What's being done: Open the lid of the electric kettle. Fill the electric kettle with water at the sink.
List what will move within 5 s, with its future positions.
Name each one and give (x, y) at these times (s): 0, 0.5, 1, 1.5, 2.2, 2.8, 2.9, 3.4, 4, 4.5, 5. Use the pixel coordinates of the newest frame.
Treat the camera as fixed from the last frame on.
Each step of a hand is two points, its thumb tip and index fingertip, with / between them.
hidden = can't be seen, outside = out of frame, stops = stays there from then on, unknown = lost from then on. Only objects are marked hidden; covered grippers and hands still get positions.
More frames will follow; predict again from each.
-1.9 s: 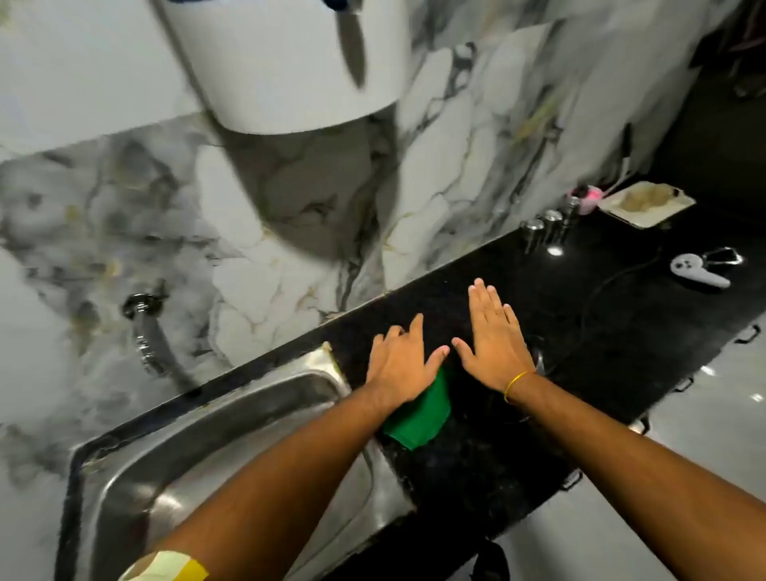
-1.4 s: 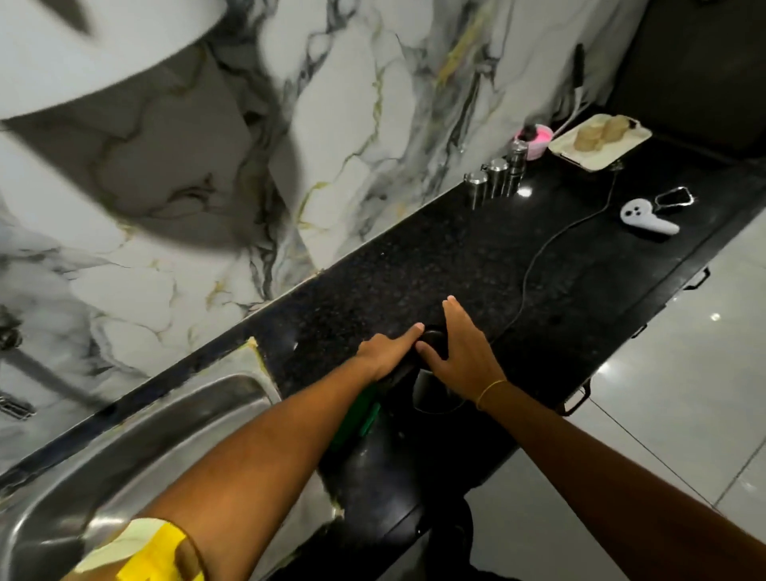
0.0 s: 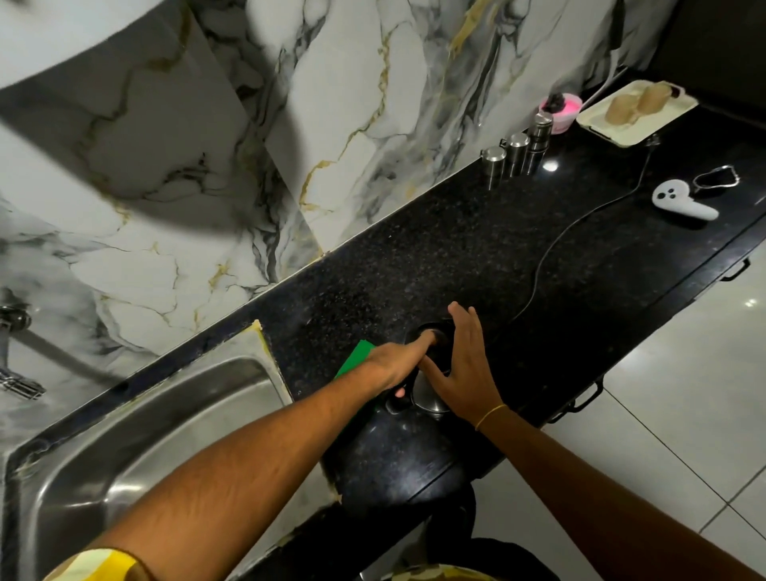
steel electric kettle with black lid: (434, 371) (426, 375) (427, 377) (364, 368) (68, 464) (51, 455) (57, 450) (36, 448) (52, 433) stops
chrome tap: (17, 381) (17, 381) (17, 381) (17, 381) (17, 381) (26, 379) (28, 379) outside (3, 385) (23, 379) (26, 380)
left hand: (435, 332)/(425, 375) (415, 335)/(416, 381) (393, 365)/(394, 335) (324, 370)/(314, 354) (23, 453)/(31, 474) outside/(2, 486) outside/(7, 487) outside/(6, 470) outside/(23, 457) outside/(16, 454) outside/(22, 458)
right hand: (420, 356)/(452, 311) (430, 344)/(454, 312) (449, 332)/(465, 309) (382, 327)/(403, 292) (90, 388)/(103, 375) (45, 385)/(27, 386) (47, 385)/(27, 387) outside (2, 401)/(1, 393) (12, 400)/(24, 384) (85, 393)/(86, 369)

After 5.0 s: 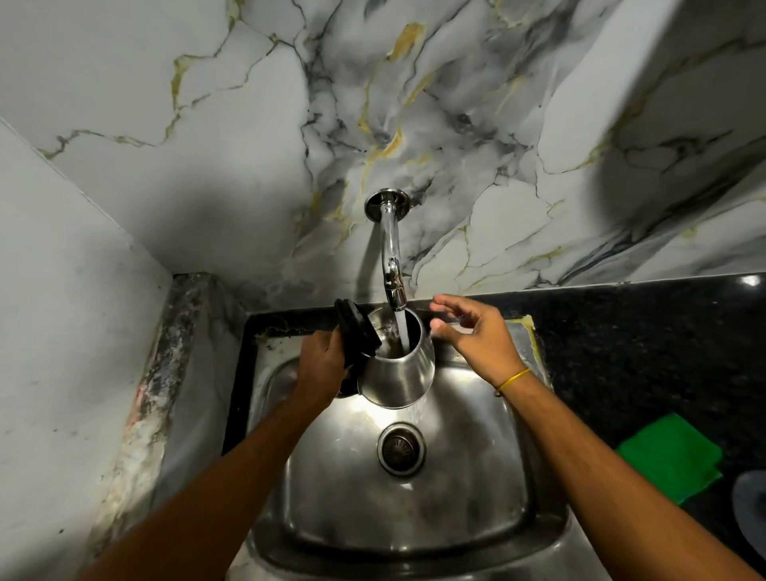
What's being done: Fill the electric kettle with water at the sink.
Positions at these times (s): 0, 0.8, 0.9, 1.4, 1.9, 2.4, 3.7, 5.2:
right hand: (433, 325)/(435, 299) (430, 394)/(427, 330) (423, 404)/(431, 333) (400, 414)/(429, 335) (397, 416)/(427, 336) stops

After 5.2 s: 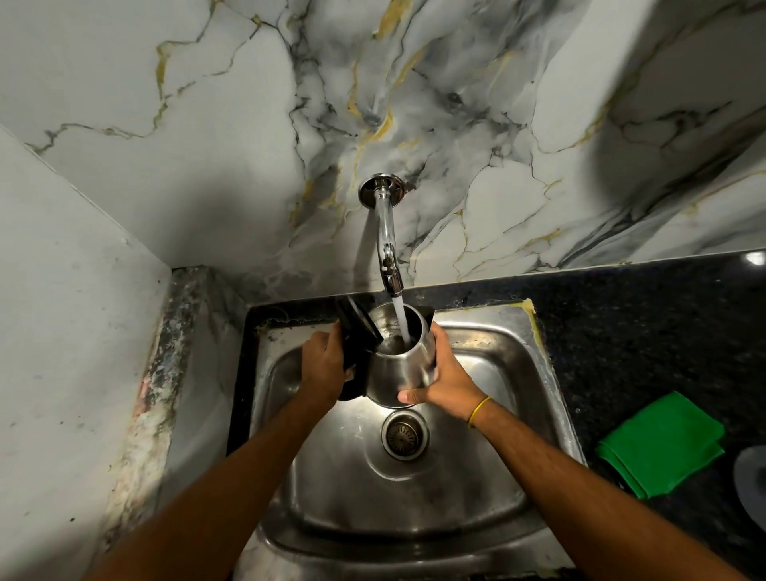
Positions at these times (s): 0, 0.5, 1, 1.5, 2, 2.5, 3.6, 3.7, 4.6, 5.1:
left hand: (336, 320)/(346, 353) (335, 321)/(353, 352) (338, 317)/(355, 352) (341, 319)/(353, 356) (348, 316)/(354, 358) (347, 316)/(355, 354) (342, 313)/(358, 346) (343, 313)/(358, 345) (356, 325)/(358, 346) (352, 319)/(367, 352)
right hand: (398, 405)/(424, 326) (396, 405)/(428, 322) (394, 402)/(427, 316) (392, 404)/(429, 317) (393, 402)/(430, 317) (393, 401)/(430, 316) (399, 366)/(433, 306) (399, 362)/(433, 306) (398, 299)/(407, 270) (383, 286)/(388, 265)

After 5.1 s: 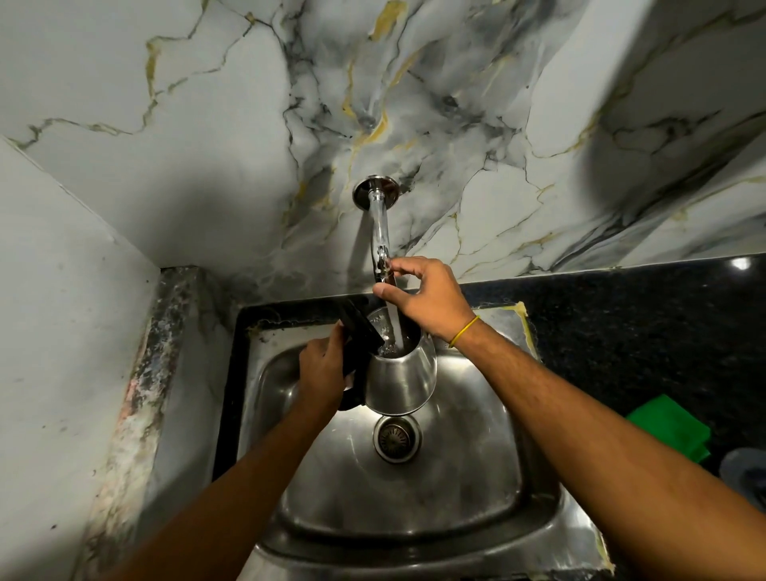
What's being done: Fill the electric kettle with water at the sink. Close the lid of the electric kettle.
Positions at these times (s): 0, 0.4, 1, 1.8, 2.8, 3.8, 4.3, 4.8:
steel electric kettle with black lid: (396, 363) (401, 365) (402, 371) (419, 418) (630, 546) outside outside outside
left hand: (344, 322)/(360, 354) (346, 323)/(370, 353) (348, 330)/(364, 357) (362, 373)/(365, 422) (593, 497)/(555, 515) outside outside outside
right hand: (376, 288)/(381, 267) (376, 287)/(379, 264) (380, 287)/(373, 282) (392, 279)/(370, 271) (701, 508)/(629, 467) outside outside outside

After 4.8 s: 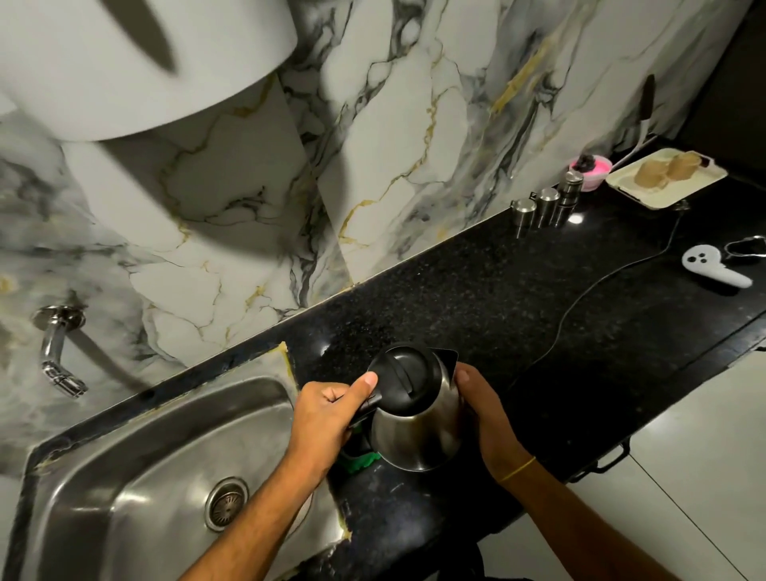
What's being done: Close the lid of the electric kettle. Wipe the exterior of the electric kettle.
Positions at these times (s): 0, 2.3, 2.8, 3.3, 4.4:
steel electric kettle with black lid: (414, 407) hidden (274, 492) (278, 440) (329, 441)
green cloth: (359, 453) (205, 364) (231, 369) (347, 352) (275, 361)
right hand: (461, 374)/(441, 371) (250, 382)/(236, 395) (293, 387)/(267, 368) (366, 390)/(361, 387) (309, 369)/(300, 377)

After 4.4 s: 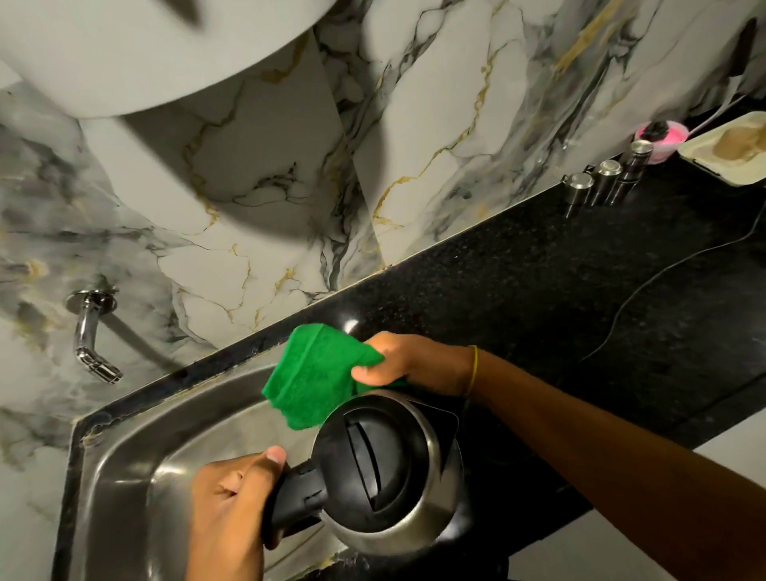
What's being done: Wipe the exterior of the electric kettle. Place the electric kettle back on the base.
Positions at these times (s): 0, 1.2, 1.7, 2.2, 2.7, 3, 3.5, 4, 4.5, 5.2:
steel electric kettle with black lid: (383, 472) (377, 399) (357, 410) (344, 437) (332, 426) (347, 433) (402, 437) (477, 417) (510, 408) (500, 413)
green cloth: (318, 374) (390, 534) (281, 539) (319, 521) (418, 484) (419, 482) (433, 413) stops
left hand: (277, 453)/(274, 522) (293, 373)/(308, 398) (283, 390)/(296, 433) (267, 418)/(291, 440) (246, 408)/(267, 432) (264, 418)/(287, 441) (324, 427)/(341, 451) (420, 400)/(417, 449) (465, 387)/(463, 427) (453, 398)/(453, 432)
right hand: (353, 379)/(343, 387) (407, 577)/(371, 546) (296, 508)/(321, 475) (324, 521)/(371, 510) (403, 443)/(412, 444) (408, 427)/(410, 413) (452, 392)/(447, 383) (520, 363)/(483, 380) (553, 363)/(514, 372) (539, 376)/(510, 379)

